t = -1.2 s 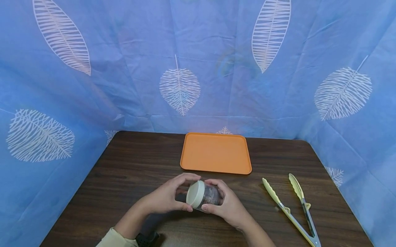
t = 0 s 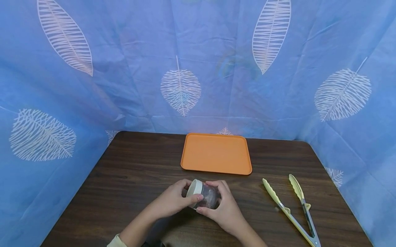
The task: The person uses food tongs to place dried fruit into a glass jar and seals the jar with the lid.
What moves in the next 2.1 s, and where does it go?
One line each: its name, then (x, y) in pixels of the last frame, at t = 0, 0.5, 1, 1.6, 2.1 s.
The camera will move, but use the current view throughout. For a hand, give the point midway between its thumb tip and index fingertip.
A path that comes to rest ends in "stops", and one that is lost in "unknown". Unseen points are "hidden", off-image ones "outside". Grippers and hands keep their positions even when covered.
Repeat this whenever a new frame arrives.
left hand: (204, 190) (207, 194) (205, 195) (206, 194) (213, 194)
right hand: (204, 195) (207, 195) (207, 196) (212, 192) (217, 195)

